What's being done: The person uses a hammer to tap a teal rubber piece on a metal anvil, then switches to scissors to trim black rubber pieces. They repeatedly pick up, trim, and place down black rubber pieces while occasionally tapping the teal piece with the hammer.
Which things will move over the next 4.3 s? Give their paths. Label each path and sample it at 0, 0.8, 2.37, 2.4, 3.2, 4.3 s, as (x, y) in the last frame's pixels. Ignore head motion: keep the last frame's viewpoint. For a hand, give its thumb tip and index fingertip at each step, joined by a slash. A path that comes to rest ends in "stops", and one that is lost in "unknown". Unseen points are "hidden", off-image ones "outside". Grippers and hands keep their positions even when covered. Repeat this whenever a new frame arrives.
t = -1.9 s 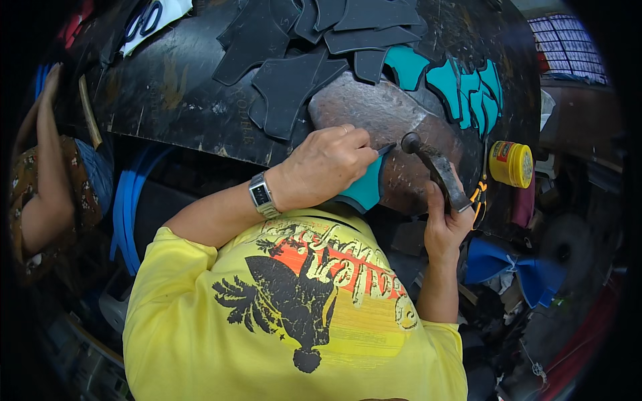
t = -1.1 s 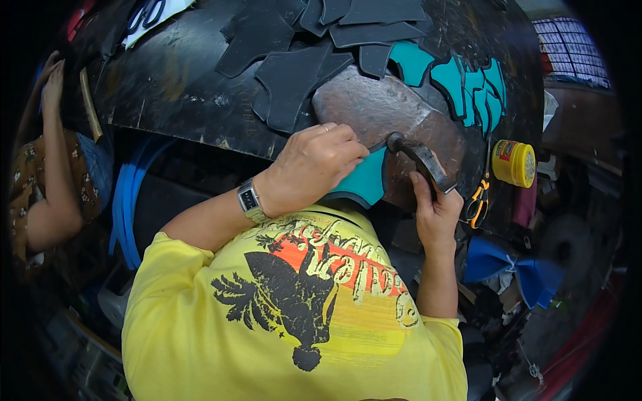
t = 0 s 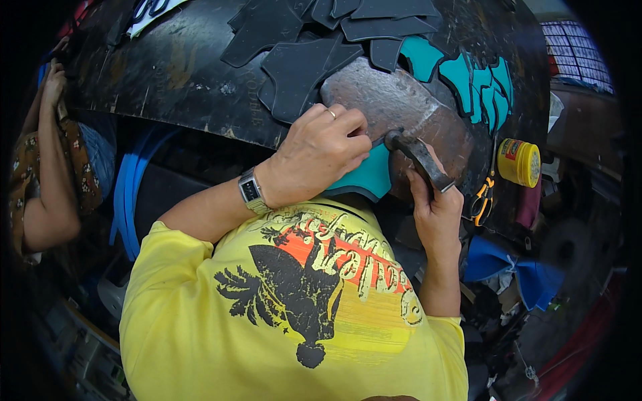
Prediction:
hammer with wooden handle: (422, 165) (413, 162) (424, 131) (427, 126) (440, 131) (440, 131)
teal and black rubber piece: (365, 173) (371, 172) (356, 109) (359, 107) (365, 124) (380, 128)
left hand: (360, 157)/(359, 150) (355, 194)/(369, 177) (345, 118)/(347, 76) (345, 118)/(346, 77) (358, 124)/(360, 108) (380, 130)/(385, 110)
right hand: (410, 174)/(419, 147) (405, 177)/(410, 144) (413, 151)/(421, 127) (421, 147)/(429, 125) (420, 135)/(419, 130) (399, 148)/(405, 146)

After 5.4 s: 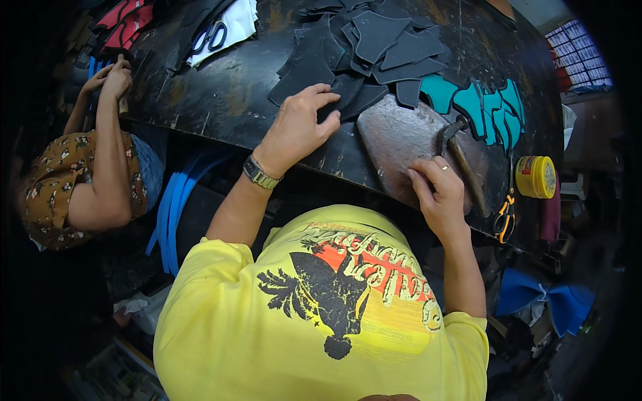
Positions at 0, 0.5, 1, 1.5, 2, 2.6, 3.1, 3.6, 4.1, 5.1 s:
hammer with wooden handle: (459, 155) (458, 153) (443, 183) (443, 185) (457, 185) (453, 188) (452, 185) (466, 178) (449, 182) (451, 185)
teal and black rubber piece: (329, 103) (396, 173) (392, 174) (390, 180) (398, 187) (399, 188) (400, 189) (398, 186) (397, 187) (403, 185)
left hand: (337, 112)/(335, 91) (390, 157)/(391, 149) (385, 157)/(385, 151) (407, 153)/(409, 144) (402, 166)/(416, 155) (401, 169)/(415, 155) (403, 165)/(411, 156) (400, 168)/(403, 161) (401, 167)/(403, 159) (407, 169)/(405, 162)
right hand: (413, 174)/(415, 169) (468, 177)/(473, 152) (446, 206)/(453, 181) (443, 208)/(449, 187) (454, 209)/(463, 186) (449, 211)/(458, 187) (452, 209)/(457, 183) (457, 205)/(466, 181) (444, 206)/(449, 182) (445, 208)/(454, 188)

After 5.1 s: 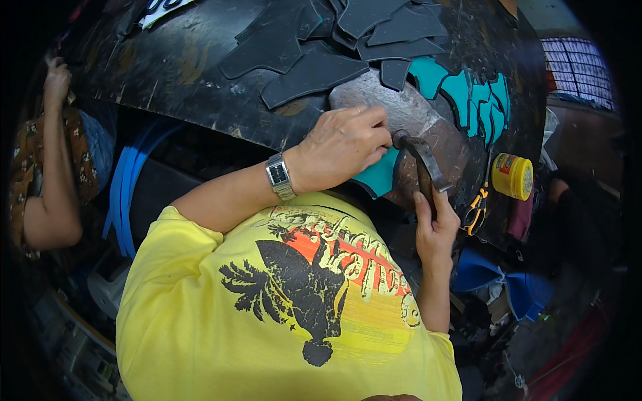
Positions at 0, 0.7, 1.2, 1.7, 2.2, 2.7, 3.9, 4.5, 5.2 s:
hammer with wooden handle: (423, 170) (419, 174) (419, 171) (417, 173) (417, 172) (424, 170) (420, 160) (437, 161) (440, 166)
teal and black rubber piece: (376, 171) (374, 172) (375, 173) (372, 173) (372, 174) (371, 174) (378, 172) (364, 121) (366, 123)
left hand: (382, 154)/(381, 146) (377, 155)/(375, 146) (377, 156)/(375, 146) (369, 157)/(371, 143) (370, 158)/(376, 143) (370, 158)/(375, 144) (361, 195)/(374, 173) (364, 120)/(359, 94) (365, 118)/(362, 91)
right hand: (418, 198)/(429, 177) (412, 203)/(421, 178) (415, 200)/(425, 169) (414, 202)/(422, 170) (413, 200)/(424, 169) (419, 200)/(431, 172) (413, 191)/(423, 165) (420, 191)/(437, 164) (433, 191)/(445, 172)

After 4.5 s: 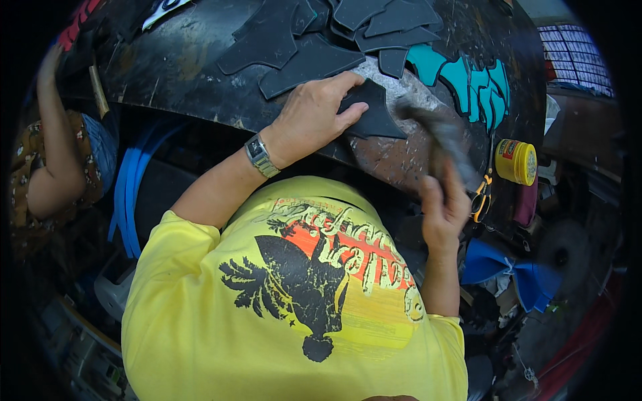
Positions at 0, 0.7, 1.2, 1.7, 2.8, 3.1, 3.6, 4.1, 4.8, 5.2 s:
hammer with wooden handle: (439, 145) (443, 152) (439, 133) (442, 135) (428, 148) (427, 150) (442, 145) (431, 146) (433, 135) (430, 135)
teal and black rubber piece: (365, 110) (367, 112) (373, 58) (377, 0) stops
teal and black rubber piece: (310, 62) (310, 62) (310, 62) (316, 52) (370, 144) (373, 144) (379, 150) stops
left hand: (364, 108)/(359, 82) (365, 105)/(361, 79) (378, 31)/outside (316, 71)/(322, 52) (387, 118)/(384, 106) (386, 120)/(395, 112) (385, 127)/(398, 118) (384, 127)/(390, 120) (377, 127)/(383, 118) (375, 128)/(383, 120)
right hand: (424, 177)/(440, 148) (437, 177)/(448, 158) (439, 139)/(450, 110) (437, 141)/(453, 117) (423, 166)/(427, 144) (422, 170)/(427, 148) (432, 167)/(442, 147) (427, 163)/(434, 145) (433, 156)/(435, 135) (429, 157)/(432, 141)

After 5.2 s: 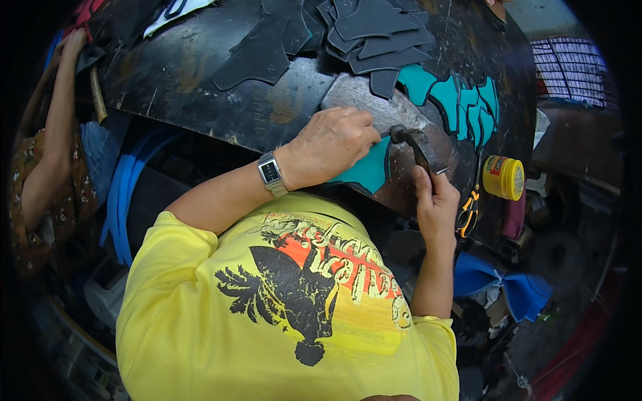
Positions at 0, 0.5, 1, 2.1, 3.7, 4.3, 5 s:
hammer with wooden handle: (418, 153) (412, 155) (410, 157) (404, 166) (408, 154) (440, 142) (429, 144)
teal and black rubber piece: (365, 167) (364, 167) (363, 169) (362, 172) (347, 117) (345, 114) (378, 22)
left hand: (364, 147)/(372, 139) (365, 145)/(369, 137) (363, 150)/(365, 143) (357, 158)/(361, 147) (339, 116)/(335, 89) (334, 108)/(326, 96) (350, 133)/(361, 113)
right hand: (416, 175)/(420, 158) (410, 169)/(409, 168) (409, 171)/(408, 170) (397, 182)/(403, 161) (399, 175)/(404, 145) (426, 151)/(440, 136) (420, 152)/(433, 137)

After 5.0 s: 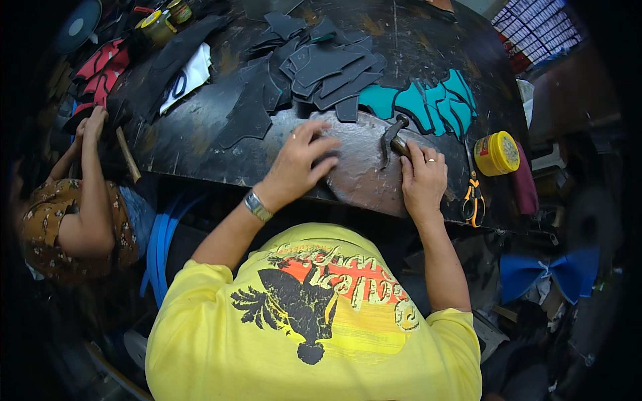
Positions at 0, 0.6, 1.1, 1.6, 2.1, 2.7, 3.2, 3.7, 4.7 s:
black rubber piece: (246, 118) (246, 118) (246, 118) (246, 118) (246, 118) (246, 118) (255, 114) (313, 102) (335, 74)
left hand: (332, 159)/(335, 140) (318, 175)/(328, 164) (318, 176)/(330, 163) (327, 192)/(332, 170) (324, 189)/(327, 165) (245, 152)/(239, 135) (250, 136)/(239, 120) (289, 115)/(289, 100) (351, 107)/(357, 76)

